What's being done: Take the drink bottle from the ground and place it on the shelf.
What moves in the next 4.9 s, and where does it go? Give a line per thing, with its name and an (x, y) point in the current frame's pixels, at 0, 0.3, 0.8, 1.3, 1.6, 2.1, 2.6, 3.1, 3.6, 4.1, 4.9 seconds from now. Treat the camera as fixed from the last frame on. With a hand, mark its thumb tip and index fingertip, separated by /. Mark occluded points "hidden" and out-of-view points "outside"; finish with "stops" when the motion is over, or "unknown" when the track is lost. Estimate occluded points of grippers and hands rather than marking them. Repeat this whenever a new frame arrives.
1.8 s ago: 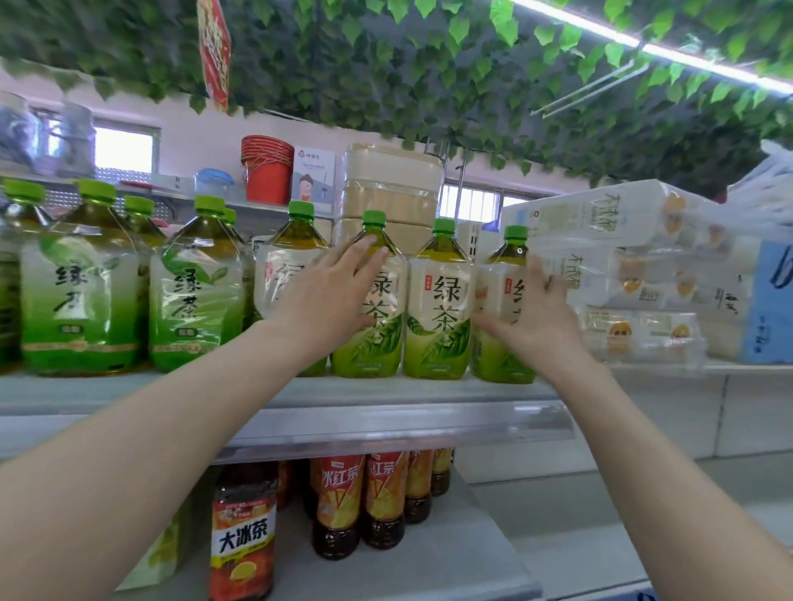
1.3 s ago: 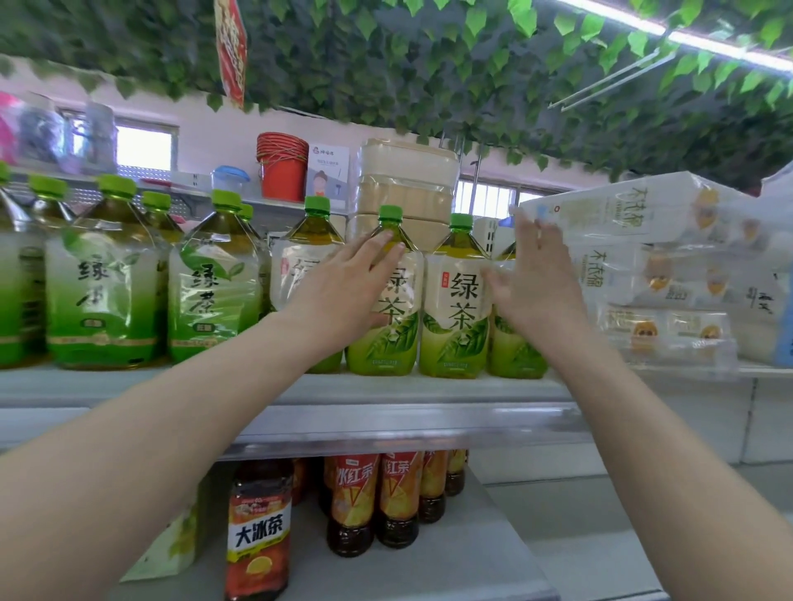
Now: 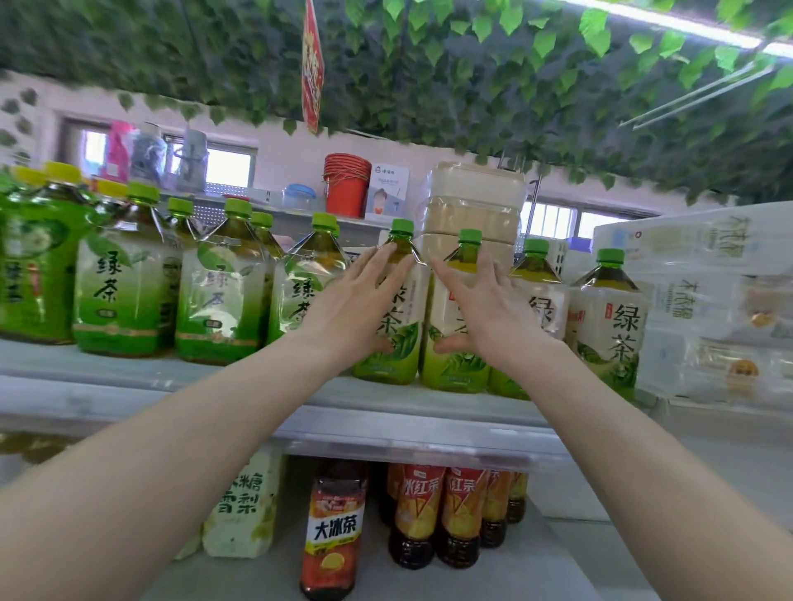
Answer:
left hand: (394, 345)/(409, 246) (392, 346)/(406, 248) (394, 348)/(407, 249) (311, 328)/(331, 237) (308, 324)/(328, 240) (263, 276)/(218, 203) (267, 276)/(214, 196) (226, 282)/(193, 192) (57, 227)/(19, 162) (64, 220)/(32, 137) outside
right hand: (429, 342)/(434, 249) (435, 346)/(442, 255) (507, 366)/(512, 275) (384, 324)/(392, 232) (380, 332)/(389, 241) (266, 252)/(322, 206) (275, 260)/(311, 234) (261, 263)/(302, 233) (67, 220)/(142, 181) (74, 218)/(142, 168) outside/(37, 94)

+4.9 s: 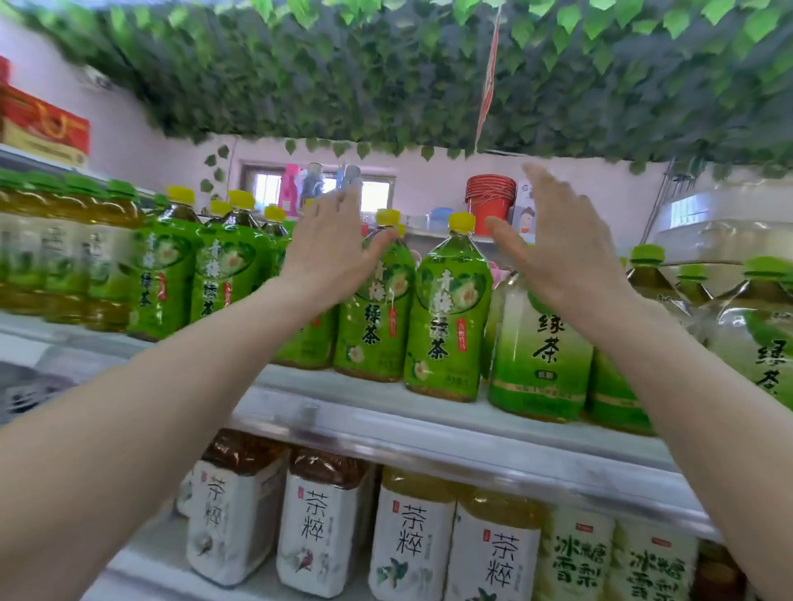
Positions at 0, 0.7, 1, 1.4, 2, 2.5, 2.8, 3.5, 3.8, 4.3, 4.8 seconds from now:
yellow-capped plum green tea bottle: (377, 301) (377, 301) (373, 298) (368, 301) (360, 289) stops
yellow-capped plum green tea bottle: (307, 304) (307, 304) (307, 304) (307, 304) (307, 304) (290, 288) (276, 278) stops
left hand: (398, 226)/(356, 176) (334, 255)/(297, 197) (336, 255)/(300, 176) (325, 240)/(294, 173) (262, 271)/(229, 189) (251, 269)/(217, 187) (219, 225)/(188, 168) (191, 230)/(173, 175) (104, 174)/(93, 126) (87, 193)/(88, 179) (76, 188)/(81, 163)
right hand: (488, 218)/(528, 162) (340, 249)/(406, 209) (369, 220)/(398, 236) (364, 212)/(397, 241) (270, 223)/(336, 209) (295, 207)/(337, 220) (273, 185)/(324, 167) (193, 226)/(229, 181) (155, 182)/(183, 138) (106, 178)/(153, 194) (111, 182)/(152, 198)

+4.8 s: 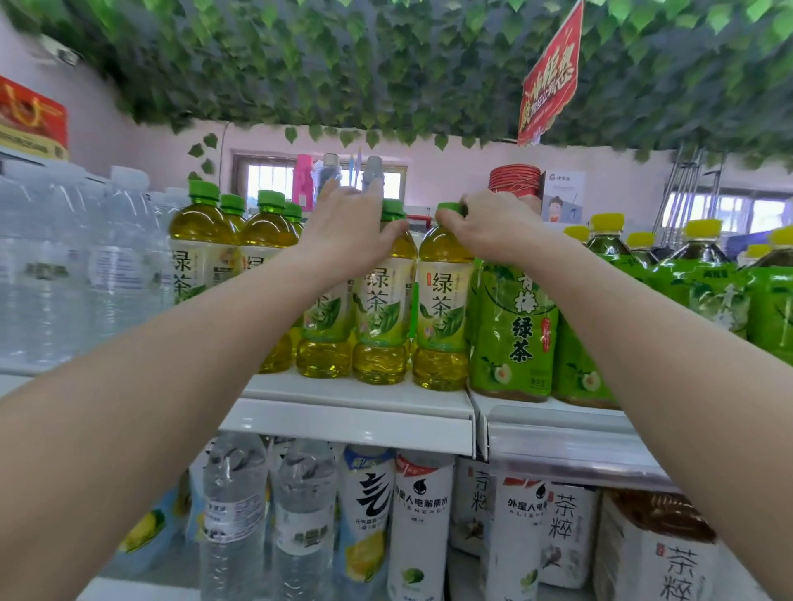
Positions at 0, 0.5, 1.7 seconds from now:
left hand: (405, 216)/(379, 181) (342, 212)/(324, 187) (327, 213)/(317, 175)
right hand: (438, 205)/(463, 222) (377, 198)/(397, 204) (401, 214)/(403, 182)

